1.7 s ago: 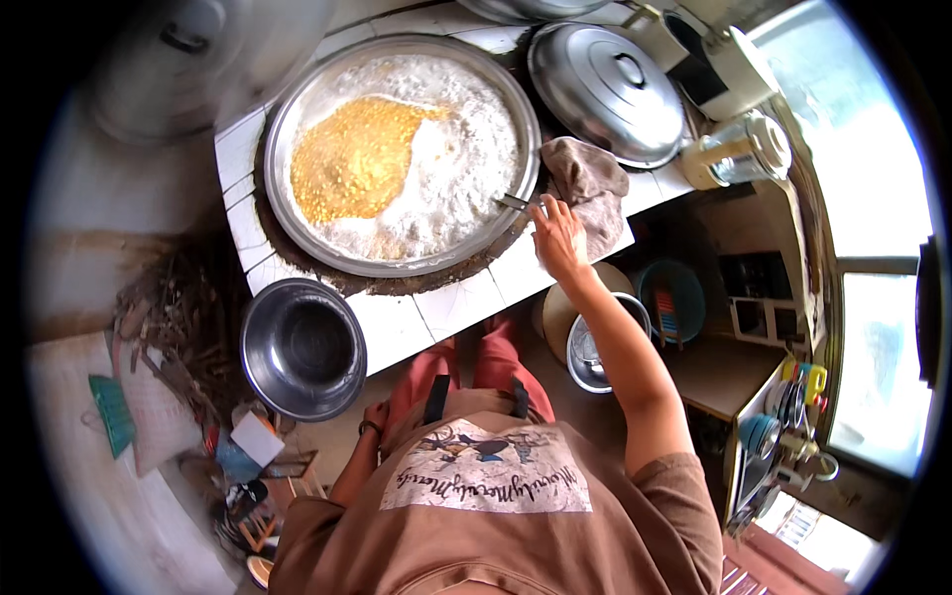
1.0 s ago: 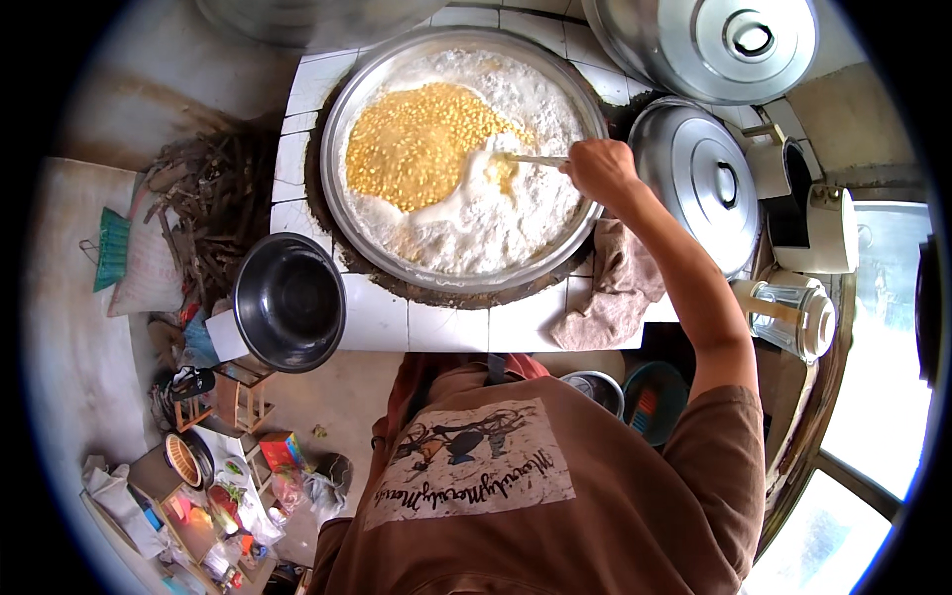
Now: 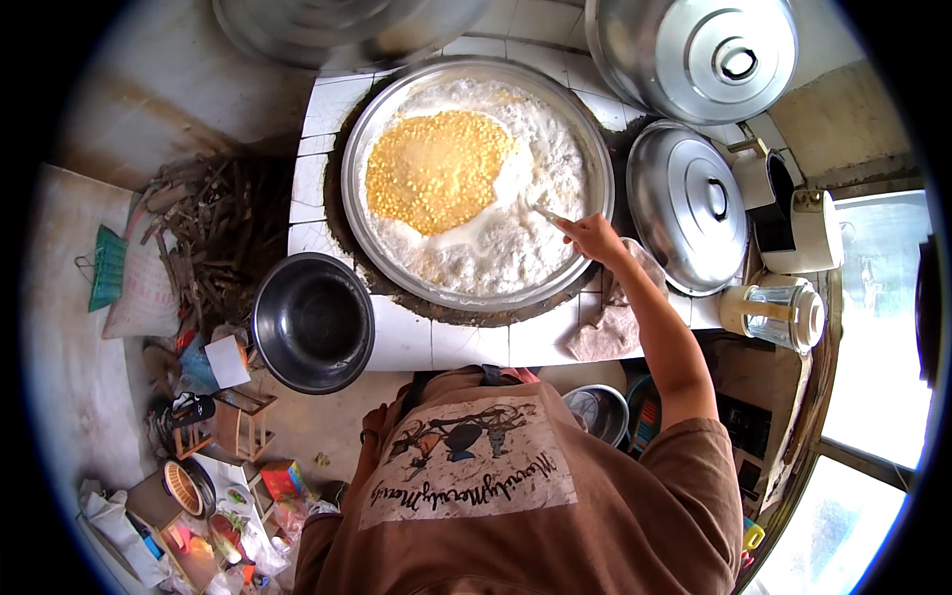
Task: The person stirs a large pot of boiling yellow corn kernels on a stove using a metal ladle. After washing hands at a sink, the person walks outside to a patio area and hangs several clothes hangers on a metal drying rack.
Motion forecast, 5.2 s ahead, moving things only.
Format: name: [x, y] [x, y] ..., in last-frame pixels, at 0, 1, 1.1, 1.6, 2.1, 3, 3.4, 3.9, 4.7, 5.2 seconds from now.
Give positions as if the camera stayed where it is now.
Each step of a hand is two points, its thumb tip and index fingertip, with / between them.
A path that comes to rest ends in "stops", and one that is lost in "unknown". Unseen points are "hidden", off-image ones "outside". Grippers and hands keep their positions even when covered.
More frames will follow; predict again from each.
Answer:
long-handled metal spatula ladle: [544, 213] [555, 114] [538, 106] [491, 147] [522, 204] [552, 217] [538, 192] [596, 236] [583, 215] [589, 280]
right hand: [557, 223]/[570, 245] [579, 130]/[598, 137] [563, 125]/[584, 128] [523, 169]/[526, 171] [566, 236]/[571, 236] [573, 237]/[574, 235] [587, 226]/[587, 218] [629, 274]/[632, 265] [630, 264]/[632, 249] [638, 306]/[635, 302]

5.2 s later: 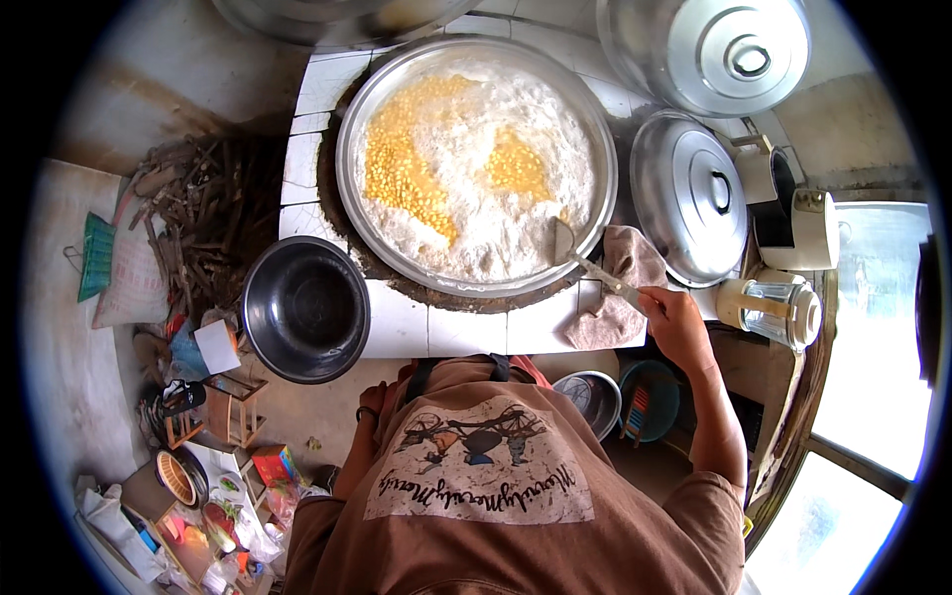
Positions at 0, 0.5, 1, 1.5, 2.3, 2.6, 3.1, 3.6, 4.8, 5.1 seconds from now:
long-handled metal spatula ladle: [595, 269] [545, 231] [604, 247] [574, 276] [459, 213] [526, 185] [483, 252] [411, 167] [591, 180] [544, 194]
right hand: [643, 297]/[641, 293] [615, 261]/[601, 264] [675, 271]/[670, 268] [649, 268]/[654, 277] [523, 224]/[527, 240] [586, 219]/[579, 242] [565, 269]/[566, 282] [452, 193]/[453, 216] [615, 216]/[616, 214] [564, 211]/[565, 223]

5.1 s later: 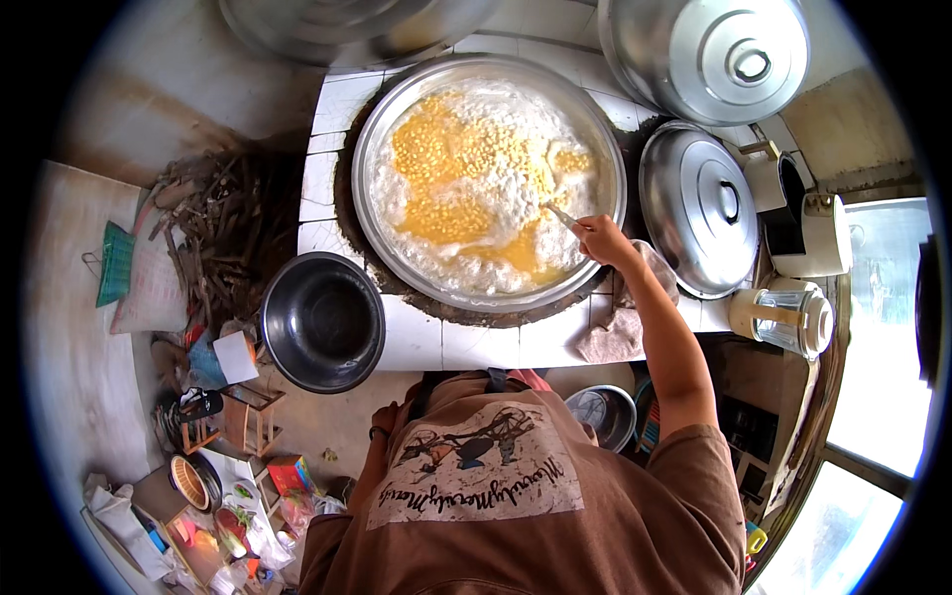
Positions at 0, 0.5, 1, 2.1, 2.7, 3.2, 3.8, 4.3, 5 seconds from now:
long-handled metal spatula ladle: [555, 210] [515, 229] [542, 241] [563, 260] [567, 259] [569, 256] [565, 259] [569, 264] [598, 240]
left hand: [402, 408]/[395, 406] [398, 407]/[394, 409] [435, 319]/[433, 318] [502, 228]/[507, 219] [677, 502]/[681, 492] [500, 361]/[496, 366] [431, 339]/[438, 349] [438, 339]/[444, 347] [429, 338]/[440, 351]
right hand: [574, 227]/[576, 238] [562, 263]/[560, 275] [594, 307]/[574, 310] [594, 325]/[576, 330] [600, 323]/[593, 336] [601, 321]/[599, 337] [597, 320]/[593, 332] [600, 327]/[595, 339] [619, 314]/[620, 305]

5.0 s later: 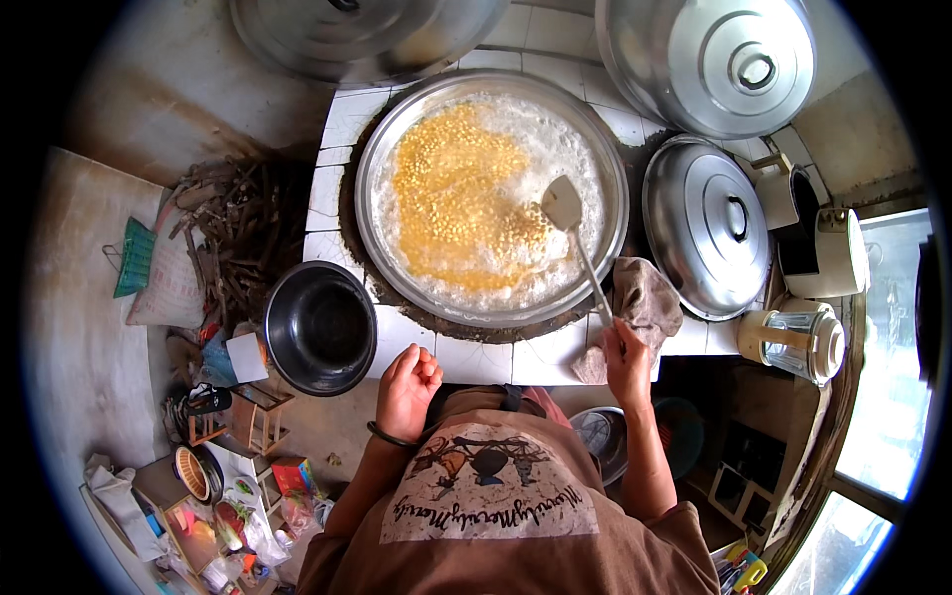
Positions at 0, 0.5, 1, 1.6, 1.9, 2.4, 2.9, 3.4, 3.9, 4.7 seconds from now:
long-handled metal spatula ladle: [585, 256] [595, 230] [529, 264] [562, 209] [579, 161] [537, 210] [555, 263] [528, 297] [530, 316] [530, 316]
left hand: [411, 348]/[422, 361] [400, 355]/[412, 367] [380, 359]/[391, 371] [389, 352]/[401, 364] [382, 364]/[395, 374] [376, 373]/[389, 383] [421, 359]/[435, 372] [462, 370]/[471, 385] [455, 399]/[456, 411] outside
right hand: [609, 332]/[612, 323] [613, 280]/[619, 279] [549, 278]/[546, 294] [591, 272]/[593, 259] [597, 208]/[600, 202] [548, 234]/[557, 231] [593, 336]/[595, 315] [537, 382]/[552, 353] [512, 455]/[543, 443] outside

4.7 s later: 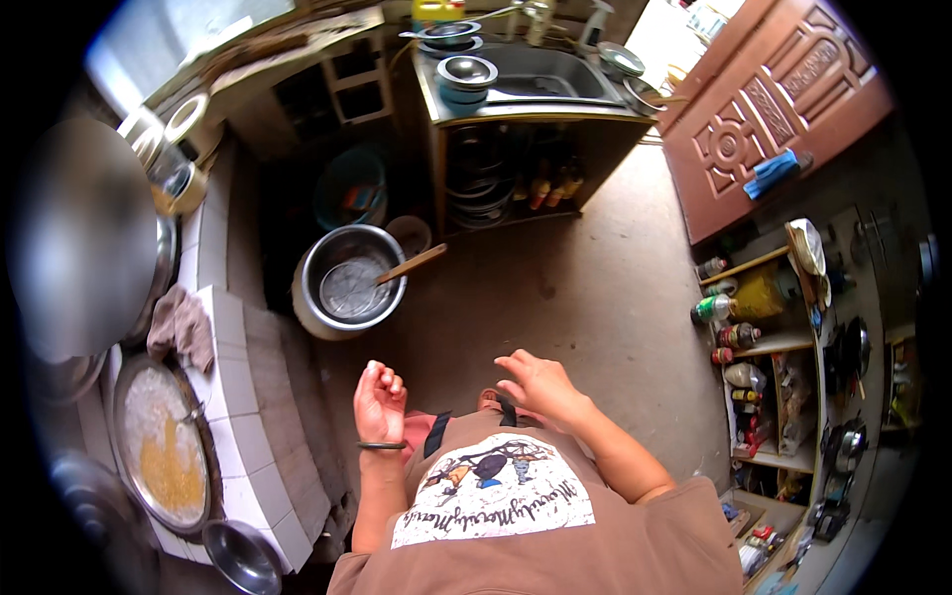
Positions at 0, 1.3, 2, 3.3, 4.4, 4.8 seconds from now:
white plastic tap handle: [533, 10] [533, 10] [532, 13] [536, 35] outside outside
left hand: [369, 364]/[378, 369] [529, 55]/[531, 58] [515, 43]/[523, 44] [522, 48]/[533, 53] [535, 59]/[533, 65] [646, 100]/[644, 102]
right hand: [503, 384]/[502, 362] [584, 28]/[585, 20] [535, 0]/[536, 4] [518, 39]/[523, 49] [533, 4]/[542, 4] [650, 85]/[650, 84]

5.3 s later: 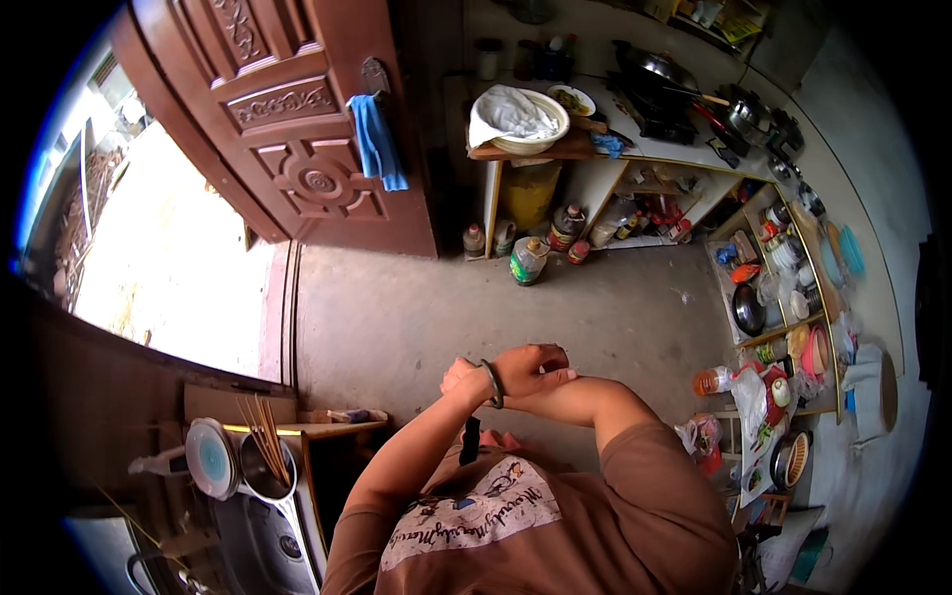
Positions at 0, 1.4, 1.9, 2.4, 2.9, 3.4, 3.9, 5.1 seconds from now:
blue hand towel: [376, 141] [368, 128] [380, 119] [366, 111] [370, 112] [358, 127] [369, 131] [330, 130]
left hand: [570, 374]/[562, 370] [350, 135]/[359, 136] [379, 124]/[384, 124] [356, 84]/[374, 79] [397, 119]/[383, 98] [348, 112]/[343, 109] [363, 142]/[362, 143] [293, 199]/[291, 200]
right hand: [452, 408]/[455, 399] [356, 134]/[360, 140] [374, 101]/[373, 94] [383, 112]/[371, 126] [375, 117]/[370, 127] [348, 120]/[359, 119] [355, 141]/[380, 136] [405, 223]/[409, 224]

